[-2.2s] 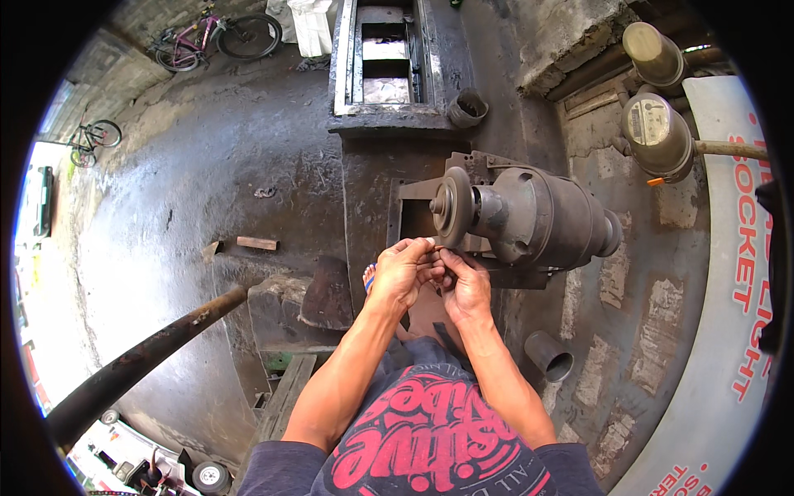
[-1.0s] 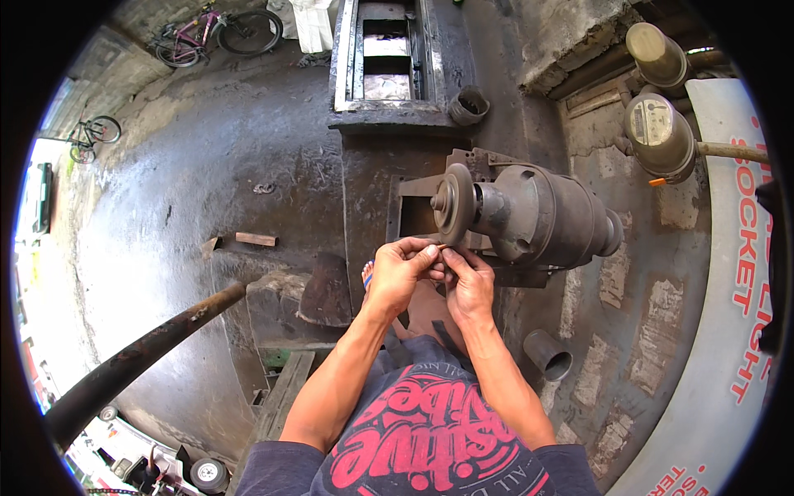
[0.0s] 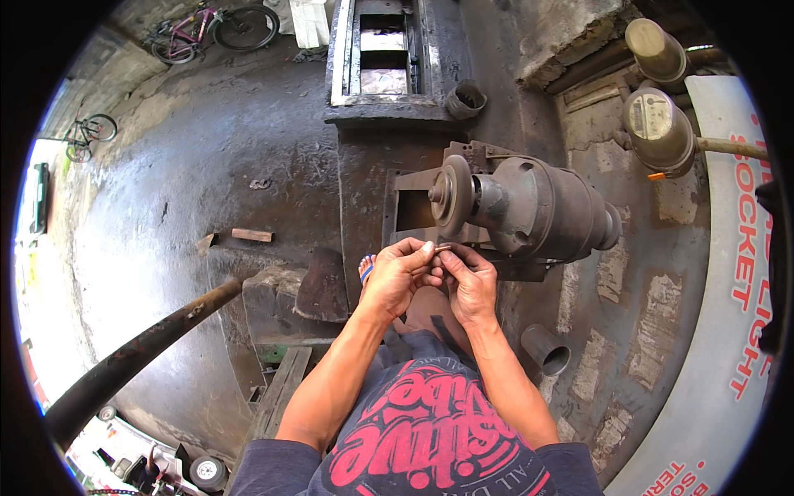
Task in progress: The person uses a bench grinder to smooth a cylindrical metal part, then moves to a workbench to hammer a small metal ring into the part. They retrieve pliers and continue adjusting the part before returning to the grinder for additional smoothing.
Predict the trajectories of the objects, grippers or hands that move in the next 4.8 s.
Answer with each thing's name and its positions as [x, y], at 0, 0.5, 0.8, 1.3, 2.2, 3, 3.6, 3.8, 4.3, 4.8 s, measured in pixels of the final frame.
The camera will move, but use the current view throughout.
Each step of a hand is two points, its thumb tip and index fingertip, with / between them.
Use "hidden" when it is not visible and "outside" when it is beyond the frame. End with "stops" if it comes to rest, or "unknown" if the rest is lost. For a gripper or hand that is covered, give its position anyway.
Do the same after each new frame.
small cylindrical brass part: [440, 247] [436, 239] [434, 235] [439, 239] [443, 249] [478, 335] [485, 346] [472, 340] [486, 351] [538, 461]
left hand: [426, 241]/[432, 249] [425, 229]/[431, 240] [424, 224]/[431, 235] [429, 232]/[439, 240] [432, 246]/[440, 255] [454, 322]/[457, 339] [468, 343]/[462, 345] [462, 346]/[454, 342] [479, 359]/[479, 344] [531, 465]/[541, 457]
right hand: [447, 253]/[442, 246] [446, 244]/[442, 239] [445, 239]/[442, 235] [448, 243]/[445, 238] [449, 257]/[445, 251] [473, 347]/[480, 326] [478, 359]/[485, 335] [493, 320]/[478, 315] [508, 248]/[502, 245] [518, 448]/[527, 434]

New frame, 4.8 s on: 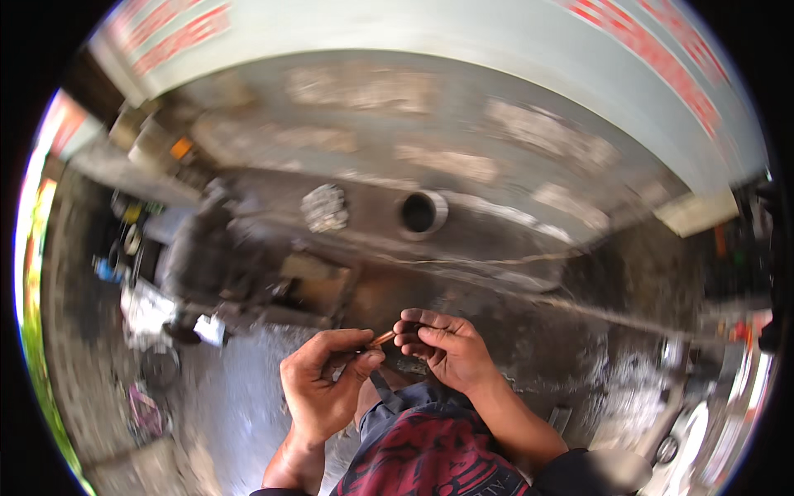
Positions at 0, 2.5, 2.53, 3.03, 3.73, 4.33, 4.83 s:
small cylindrical brass part: [382, 339] [746, 248] [747, 249] [739, 215] [726, 171] stops
left hand: [377, 354]/[366, 336] [747, 246]/[744, 246] [747, 247]/[745, 248] [740, 216]/[737, 215] [727, 171]/[725, 171] [729, 164]/[727, 164] [726, 169]/[725, 170]
right hand: [426, 331]/[407, 313] [715, 307]/[714, 306] [717, 306]/[716, 305] [730, 252]/[728, 254] [721, 191]/[719, 193] [718, 152]/[717, 152] [720, 155]/[719, 155]

